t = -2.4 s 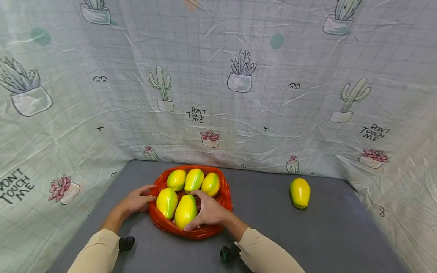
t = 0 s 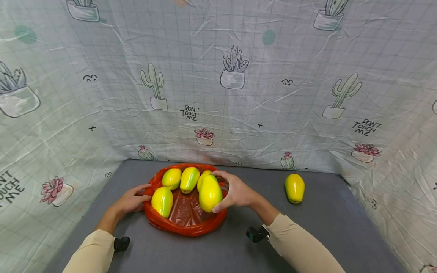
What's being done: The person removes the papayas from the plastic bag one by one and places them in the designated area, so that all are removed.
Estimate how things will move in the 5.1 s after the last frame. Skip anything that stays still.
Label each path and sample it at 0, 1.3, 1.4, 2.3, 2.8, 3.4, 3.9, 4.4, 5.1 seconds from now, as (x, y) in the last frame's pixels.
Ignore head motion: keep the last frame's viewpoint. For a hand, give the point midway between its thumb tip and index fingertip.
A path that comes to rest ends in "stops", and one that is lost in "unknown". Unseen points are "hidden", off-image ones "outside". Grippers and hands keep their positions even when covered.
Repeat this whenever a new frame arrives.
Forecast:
yellow-green papaya: (210, 193) (230, 187) (230, 187) (241, 181) (249, 179) (261, 177) (265, 178) (268, 179) (269, 179)
right hand: (210, 189) (228, 185) (230, 185) (242, 179) (249, 176) (261, 174) (266, 176) (269, 176) (270, 177)

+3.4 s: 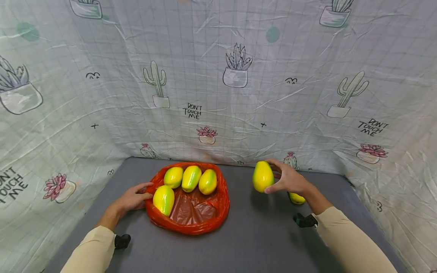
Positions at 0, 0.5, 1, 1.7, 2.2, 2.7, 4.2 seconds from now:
yellow-green papaya: (263, 177) (267, 178) (270, 179) (272, 179) (273, 178) (277, 178) (279, 182)
right hand: (263, 174) (268, 176) (272, 176) (273, 177) (274, 176) (277, 177) (278, 181)

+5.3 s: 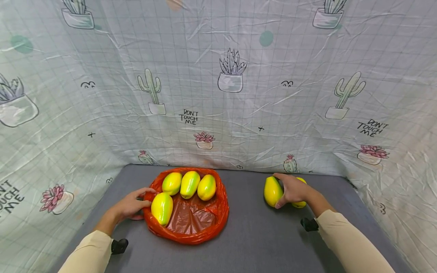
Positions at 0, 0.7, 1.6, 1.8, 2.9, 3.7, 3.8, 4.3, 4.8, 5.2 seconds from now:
yellow-green papaya: (273, 191) (276, 191) (261, 185) stops
right hand: (273, 190) (273, 189) (261, 184) (255, 185) (214, 193) (182, 201) (179, 202) (166, 206) (159, 208) (159, 209)

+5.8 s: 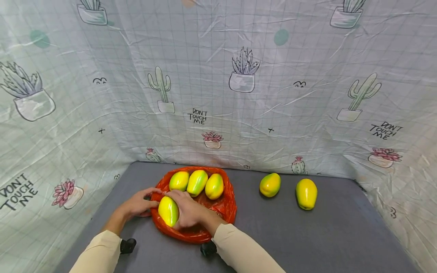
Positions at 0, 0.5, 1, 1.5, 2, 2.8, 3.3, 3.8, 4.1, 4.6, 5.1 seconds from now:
yellow-green papaya: (169, 211) (173, 208) (191, 201) (211, 188) (222, 181) (238, 173) (242, 175) (246, 177) (249, 180) (251, 185) (254, 188)
right hand: (166, 211) (170, 208) (187, 200) (207, 188) (220, 180) (235, 172) (240, 174) (245, 175) (247, 178) (250, 184) (252, 187)

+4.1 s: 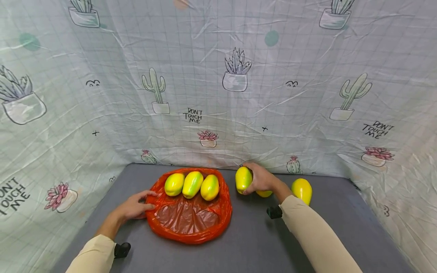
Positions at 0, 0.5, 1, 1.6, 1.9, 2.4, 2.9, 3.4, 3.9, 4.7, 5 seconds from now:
yellow-green papaya: (244, 180) (247, 184) (249, 187) (246, 186) stops
right hand: (242, 179) (245, 184) (247, 187) (245, 185) (245, 183) (246, 183) (246, 181) (238, 179) (221, 184) (207, 189) (207, 187)

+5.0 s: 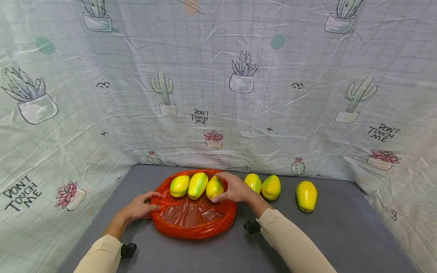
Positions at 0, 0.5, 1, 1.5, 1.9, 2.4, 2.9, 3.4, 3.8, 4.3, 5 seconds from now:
yellow-green papaya: (215, 188) (215, 187) (215, 187) (215, 187) (215, 186) (215, 185) (216, 186) (220, 188) (224, 190) (232, 192) (250, 195)
right hand: (212, 188) (213, 184) (212, 185) (212, 186) (213, 185) (212, 185) (213, 185) (217, 187) (222, 188) (230, 191) (249, 193)

